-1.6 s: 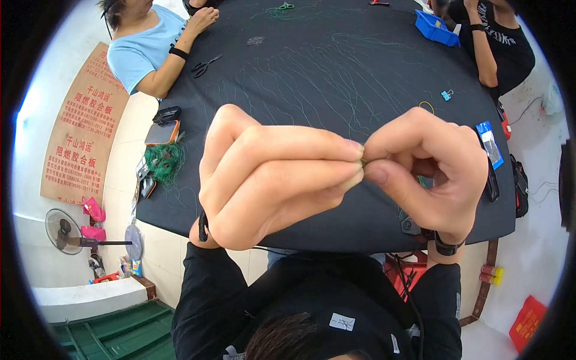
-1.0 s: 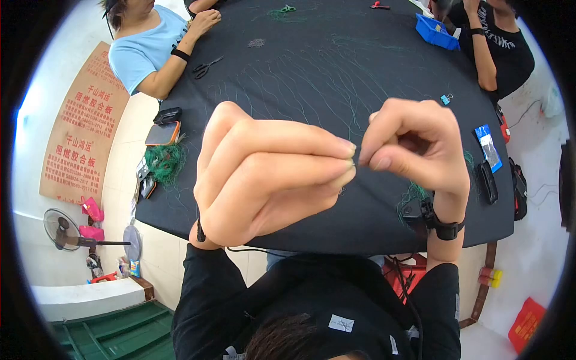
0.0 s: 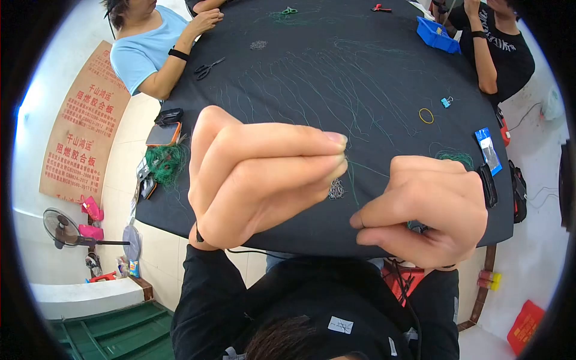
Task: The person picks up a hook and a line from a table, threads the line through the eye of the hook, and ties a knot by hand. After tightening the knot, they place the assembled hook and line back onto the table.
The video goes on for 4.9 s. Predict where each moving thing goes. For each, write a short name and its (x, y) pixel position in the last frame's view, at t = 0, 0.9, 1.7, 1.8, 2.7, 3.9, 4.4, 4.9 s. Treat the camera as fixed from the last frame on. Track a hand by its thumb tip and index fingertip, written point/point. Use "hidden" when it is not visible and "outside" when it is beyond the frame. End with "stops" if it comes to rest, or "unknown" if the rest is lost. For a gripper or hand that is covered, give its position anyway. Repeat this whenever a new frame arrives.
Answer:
green fishing line: (353, 180) (361, 150) (392, 161) (356, 144) (351, 144) (338, 148) (341, 142) (353, 142)
left hand: (335, 160)/(315, 157) (339, 159)/(322, 152) (353, 188)/(353, 174) (352, 195)/(350, 189) (353, 196)/(352, 194) (366, 204)/(360, 194) (360, 200)/(368, 192) (358, 183)/(362, 174)
right hand: (353, 233)/(363, 218) (383, 175)/(370, 181) (418, 178)/(422, 166) (418, 141)/(421, 128) (386, 128)/(389, 118) (388, 165)/(387, 150) (409, 164)/(412, 152) (397, 191)/(406, 182)

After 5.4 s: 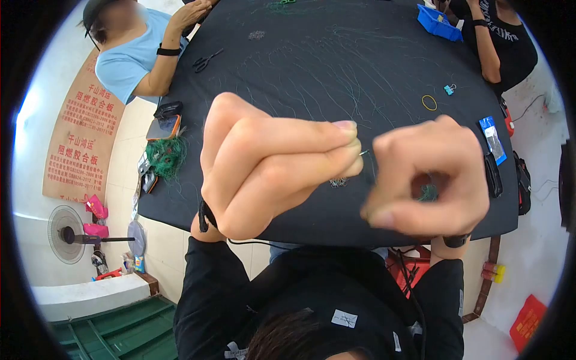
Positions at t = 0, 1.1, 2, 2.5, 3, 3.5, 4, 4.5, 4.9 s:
green fishing line: (369, 164) (376, 193) (367, 122) (375, 171) (350, 97) (337, 24) (235, 52) (364, 111) (348, 135)
small metal fishing hook: (364, 153) hidden hidden (362, 149) (361, 140) (188, 53) (152, 48) (332, 112) (325, 135)
left hand: (342, 153)/(342, 143) (347, 172)/(326, 161) (377, 179)/(372, 177) (349, 151)/(339, 133) (338, 139)/(336, 128) (171, 52)/(170, 47) (133, 52)/(137, 44) (314, 109)/(304, 97) (327, 145)/(294, 119)
right hand: (381, 215)/(387, 206) (326, 142)/(328, 140) (352, 90)/(344, 82) (413, 208)/(436, 81) (357, 142)/(380, 111) (517, 79)/(507, 61) (503, 85)/(502, 55) (409, 107)/(397, 144) (471, 124)/(474, 95)

